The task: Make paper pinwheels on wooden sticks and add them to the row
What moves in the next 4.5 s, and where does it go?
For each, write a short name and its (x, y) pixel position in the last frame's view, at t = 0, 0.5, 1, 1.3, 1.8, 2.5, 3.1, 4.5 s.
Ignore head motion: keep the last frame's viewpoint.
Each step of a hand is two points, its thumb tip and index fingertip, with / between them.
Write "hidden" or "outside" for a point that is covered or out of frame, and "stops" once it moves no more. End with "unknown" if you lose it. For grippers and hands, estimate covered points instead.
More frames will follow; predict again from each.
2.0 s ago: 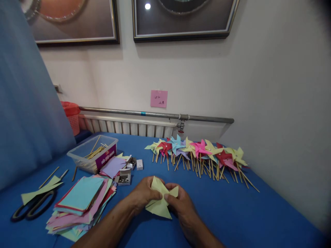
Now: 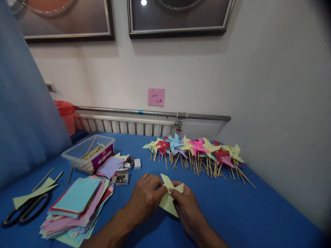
left hand: (163, 187)/(165, 190) (163, 187)/(164, 191) (163, 190)/(165, 192) (162, 190)/(165, 191) (169, 191)/(166, 184) (162, 194)/(165, 185) (164, 200)/(169, 188) (170, 189)/(167, 183)
right hand: (168, 187)/(170, 184) (168, 188)/(169, 184) (168, 186)/(169, 183) (167, 187)/(169, 183) (168, 189)/(171, 183) (168, 182)/(167, 182) (167, 195)/(164, 178) (167, 185)/(171, 179)

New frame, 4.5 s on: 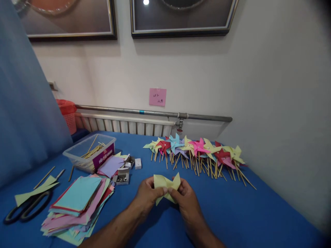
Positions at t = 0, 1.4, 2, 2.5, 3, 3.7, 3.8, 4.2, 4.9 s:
left hand: (171, 190)/(168, 184) (166, 187)/(162, 182) (160, 181)/(160, 185) (163, 186)/(166, 190) (165, 188)/(167, 192) (164, 189)/(164, 195) (164, 189)/(164, 196) (160, 180)/(160, 183) (168, 189)/(165, 186)
right hand: (168, 186)/(172, 179) (165, 188)/(163, 185) (167, 187)/(164, 184) (166, 188)/(164, 184) (166, 189)/(164, 186) (167, 184)/(164, 188) (166, 185)/(164, 186) (167, 185)/(165, 183) (165, 187)/(163, 186)

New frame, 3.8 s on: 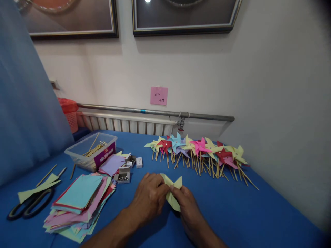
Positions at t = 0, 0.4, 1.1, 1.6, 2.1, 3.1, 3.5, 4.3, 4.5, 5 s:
small open box of thumbtacks: (124, 176) (124, 176) (124, 176) (124, 176) (124, 176) (124, 176) (124, 176) (124, 176) (132, 171) (134, 169)
left hand: (165, 189)/(165, 195) (161, 179)/(161, 182) (169, 188)/(166, 185) (170, 189)/(164, 187) (167, 188)/(163, 186) (169, 190)/(167, 184) (168, 190)/(167, 184) (123, 179)/(126, 180) (127, 174)/(130, 175) (130, 168)/(133, 171)

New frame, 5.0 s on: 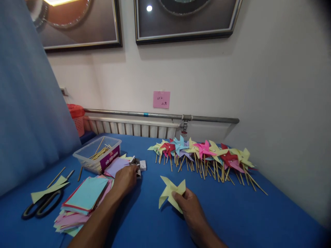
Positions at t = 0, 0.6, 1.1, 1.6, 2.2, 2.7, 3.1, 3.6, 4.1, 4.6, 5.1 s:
small open box of thumbtacks: (138, 172) (136, 174) (134, 175) (133, 175) (132, 175) (133, 175) (133, 175) (131, 175) (132, 174) (131, 174) (130, 173)
left hand: (135, 171)/(137, 174) (134, 173)/(132, 176) (130, 175)/(129, 178) (128, 176)/(129, 179) (128, 177)/(127, 178) (128, 174)/(127, 177) (128, 171)/(127, 174) (127, 177)/(127, 180) (128, 175)/(127, 178) (132, 175)/(133, 178) (141, 185)/(143, 189)

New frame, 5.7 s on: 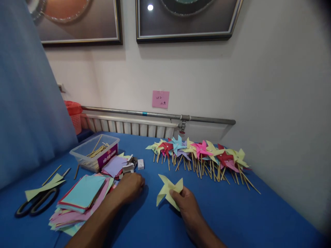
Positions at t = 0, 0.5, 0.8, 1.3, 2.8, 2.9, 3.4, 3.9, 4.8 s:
metal thumbtack: hidden hidden hidden hidden hidden hidden (157, 186) (170, 191) hidden
left hand: (139, 187)/(140, 190) (139, 187)/(141, 190) (140, 186)/(141, 189) (141, 186)/(142, 188) (143, 183)/(144, 189) (143, 184)/(144, 189) (157, 187)/(160, 190) (169, 192)/(171, 193) (166, 189)/(166, 192)

